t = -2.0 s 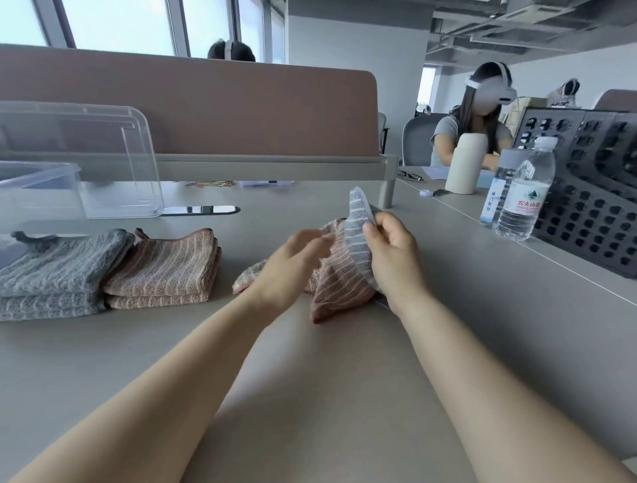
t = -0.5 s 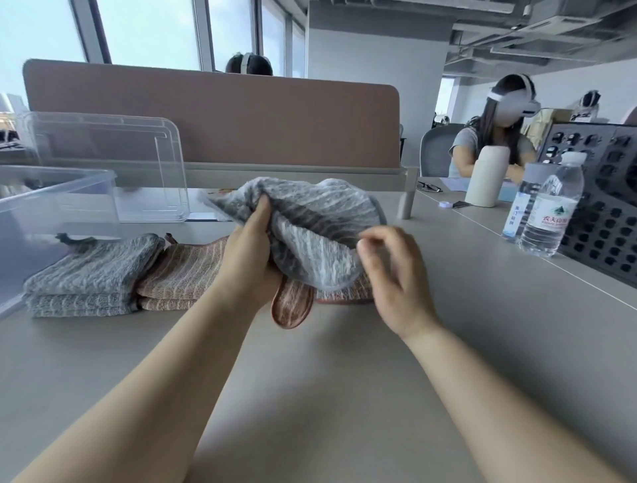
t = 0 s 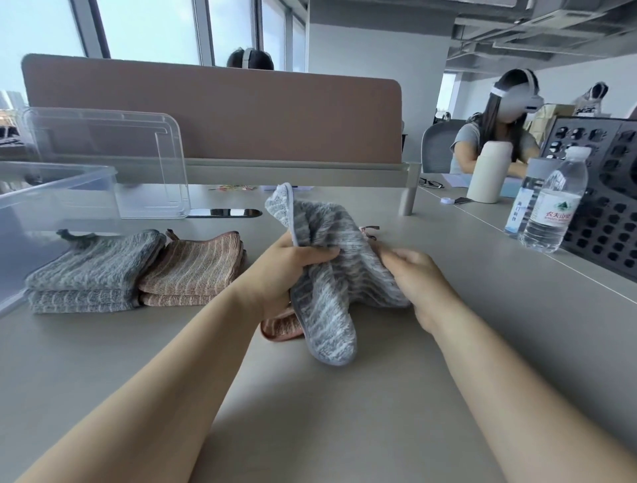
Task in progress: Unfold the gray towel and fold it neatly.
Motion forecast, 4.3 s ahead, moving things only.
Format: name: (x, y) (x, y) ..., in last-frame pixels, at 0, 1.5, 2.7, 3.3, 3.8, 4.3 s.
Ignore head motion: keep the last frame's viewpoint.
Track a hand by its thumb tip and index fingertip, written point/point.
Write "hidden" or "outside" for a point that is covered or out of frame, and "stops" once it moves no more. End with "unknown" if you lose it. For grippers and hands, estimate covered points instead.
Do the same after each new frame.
gray striped towel: (328, 269) (340, 272) (345, 269) (351, 245) (353, 241) (362, 239)
left hand: (337, 253)/(346, 240) (248, 237)/(259, 242) (266, 202)/(281, 225) (267, 198)/(265, 204) (278, 213)/(274, 214) (301, 242)/(293, 189)
right hand: (368, 237)/(365, 262) (422, 250)/(422, 251) (407, 224)/(410, 233) (439, 209)/(439, 205) (445, 210)/(434, 214) (451, 216)/(444, 231)

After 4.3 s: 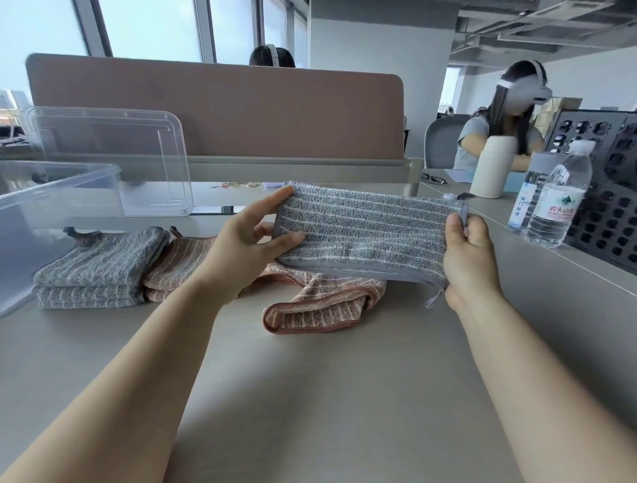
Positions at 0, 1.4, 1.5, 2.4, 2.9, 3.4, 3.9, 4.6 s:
gray striped towel: (363, 234) (353, 251) (357, 246) (344, 235) (331, 247) (341, 231) (261, 214) (147, 211)
left hand: (302, 237)/(295, 185) (359, 238)/(337, 233) (357, 252)/(333, 241) (325, 212)/(310, 225) (315, 211)/(291, 193) (321, 225)/(317, 225) (225, 214)/(218, 217) (106, 202)/(77, 185)
right hand: (453, 211)/(445, 225) (363, 217)/(359, 210) (373, 210)/(372, 207) (369, 228)/(361, 219) (363, 228)/(358, 228) (372, 191)/(374, 192) (299, 174)/(300, 186) (149, 172)/(171, 176)

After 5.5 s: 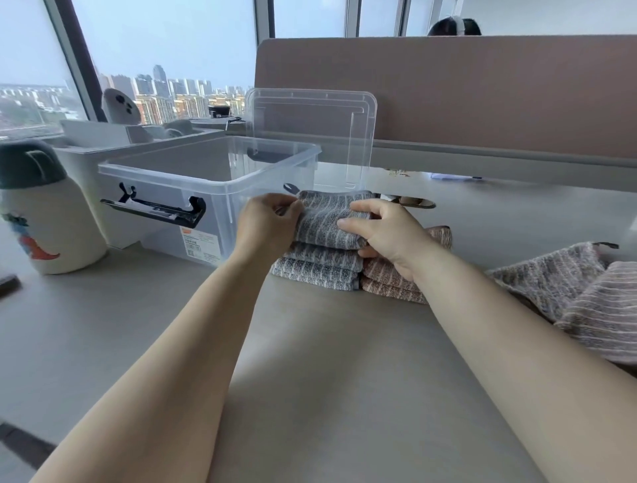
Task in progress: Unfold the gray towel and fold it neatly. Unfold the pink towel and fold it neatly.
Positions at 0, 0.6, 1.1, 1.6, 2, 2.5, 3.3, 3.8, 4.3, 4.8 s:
gray striped towel: (328, 219) (336, 230) (325, 227) stops
pink striped towel: (549, 276) (549, 276) (549, 276) (581, 289) (599, 294) (550, 283) (565, 270) (600, 266) (605, 271) (586, 263)
pink striped towel: (604, 314) (604, 314) (604, 314) outside outside outside stops
left hand: (298, 197)/(302, 197) (336, 233)/(334, 216) (517, 272)/(510, 246) (556, 313)/(546, 303) (549, 279)/(538, 278) (545, 213)/(529, 224) (539, 193)/(555, 212) (567, 211)/(596, 205) (586, 236)/(584, 200) (551, 191)/(550, 199)
right hand: (337, 220)/(346, 201) (344, 228)/(350, 215) (512, 256)/(510, 254) (611, 320)/(602, 323) outside (571, 275)/(567, 284) (570, 248)/(568, 231) (622, 235)/(626, 196) (605, 238)/(614, 235) (591, 241)/(599, 227)

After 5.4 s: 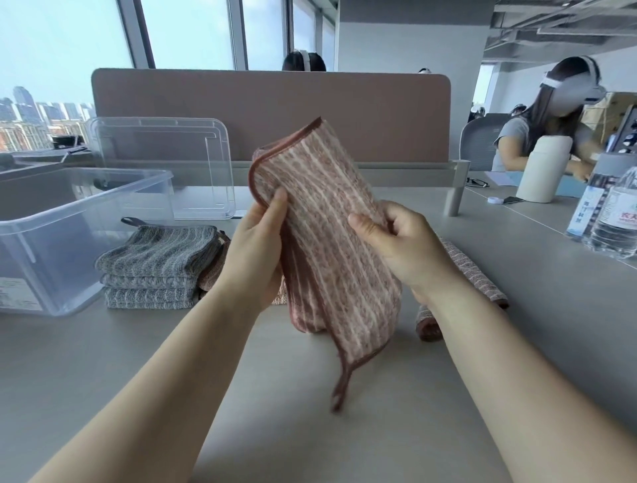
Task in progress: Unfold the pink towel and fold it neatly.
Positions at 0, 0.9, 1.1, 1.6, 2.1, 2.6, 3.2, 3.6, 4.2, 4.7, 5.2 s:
pink striped towel: (330, 249) (354, 267) (361, 264) (361, 256) (368, 266) (339, 290) (345, 269) (347, 257) (339, 237) (327, 245) (298, 249)
left hand: (287, 190)/(304, 189) (351, 230)/(328, 241) (350, 259)/(336, 263) (346, 239)/(328, 249) (340, 250)/(332, 269) (318, 235)/(323, 247) (294, 237)/(298, 241) (299, 213)/(324, 251) (309, 218)/(318, 214) (294, 220)/(300, 194) (281, 274)/(280, 203)
right hand: (346, 212)/(348, 221) (374, 208)/(372, 216) (380, 206)/(376, 210) (383, 220)/(367, 216) (401, 214)/(395, 208) (354, 243)/(349, 247) (386, 247)/(377, 245) (398, 236)/(376, 238) (385, 193)/(345, 219) (366, 214)/(375, 192) (318, 269)/(326, 204)

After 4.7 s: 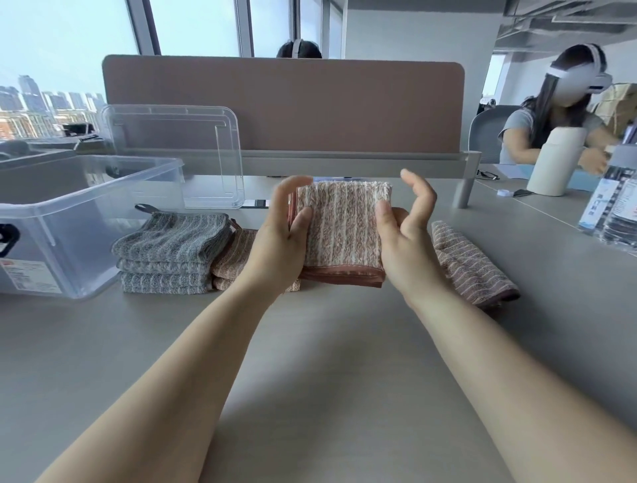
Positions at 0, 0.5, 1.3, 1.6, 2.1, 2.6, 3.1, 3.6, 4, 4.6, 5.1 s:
pink striped towel: (341, 232) (295, 239) (230, 244) (233, 237) (278, 244) stops
pink striped towel: (471, 267) (471, 267) (471, 267) (471, 267) (471, 267) (406, 240) (405, 270) (397, 296) (396, 304) (397, 300) (389, 290)
left hand: (307, 207)/(314, 181) (295, 260)/(293, 190) (231, 229)/(236, 227) (281, 259)/(281, 238) (365, 251)/(361, 239) (401, 235)/(401, 260) (398, 240)/(397, 235) (338, 229)/(333, 232) (344, 269)/(346, 274) (363, 236)/(376, 248) (383, 250)/(399, 243)
right hand: (380, 202)/(389, 180) (331, 256)/(339, 192) (285, 244)/(286, 239) (285, 250)/(281, 239) (403, 252)/(413, 246) (422, 233)/(415, 230) (394, 226)/(393, 246) (440, 264)/(444, 253) (422, 275)/(426, 272) (384, 254)/(374, 241) (405, 216)/(399, 224)

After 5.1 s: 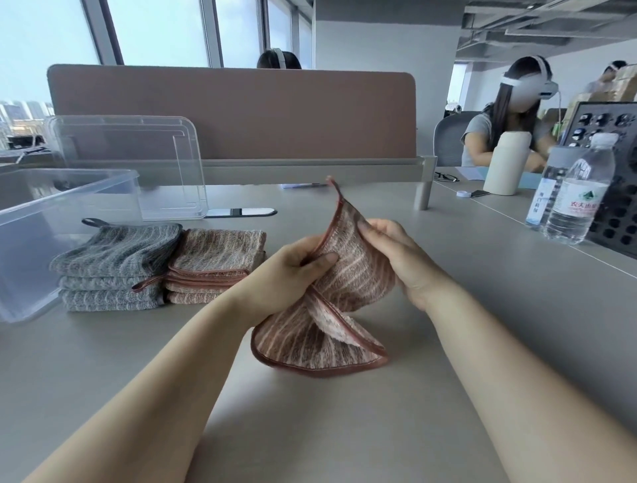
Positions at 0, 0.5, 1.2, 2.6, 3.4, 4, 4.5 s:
pink striped towel: (333, 294) (329, 301) (345, 283) (342, 231) (338, 242) (336, 256) (330, 237)
left hand: (334, 255)/(350, 247) (323, 256)/(343, 243) (321, 286)/(315, 289) (256, 203)/(258, 203) (251, 199)/(260, 218) (271, 202)/(272, 222) (354, 234)/(337, 213)
right hand: (353, 221)/(352, 228) (362, 274)/(344, 263) (382, 217)/(382, 223) (424, 201)/(426, 203) (424, 202)/(415, 213) (396, 217)/(411, 241) (365, 215)/(326, 227)

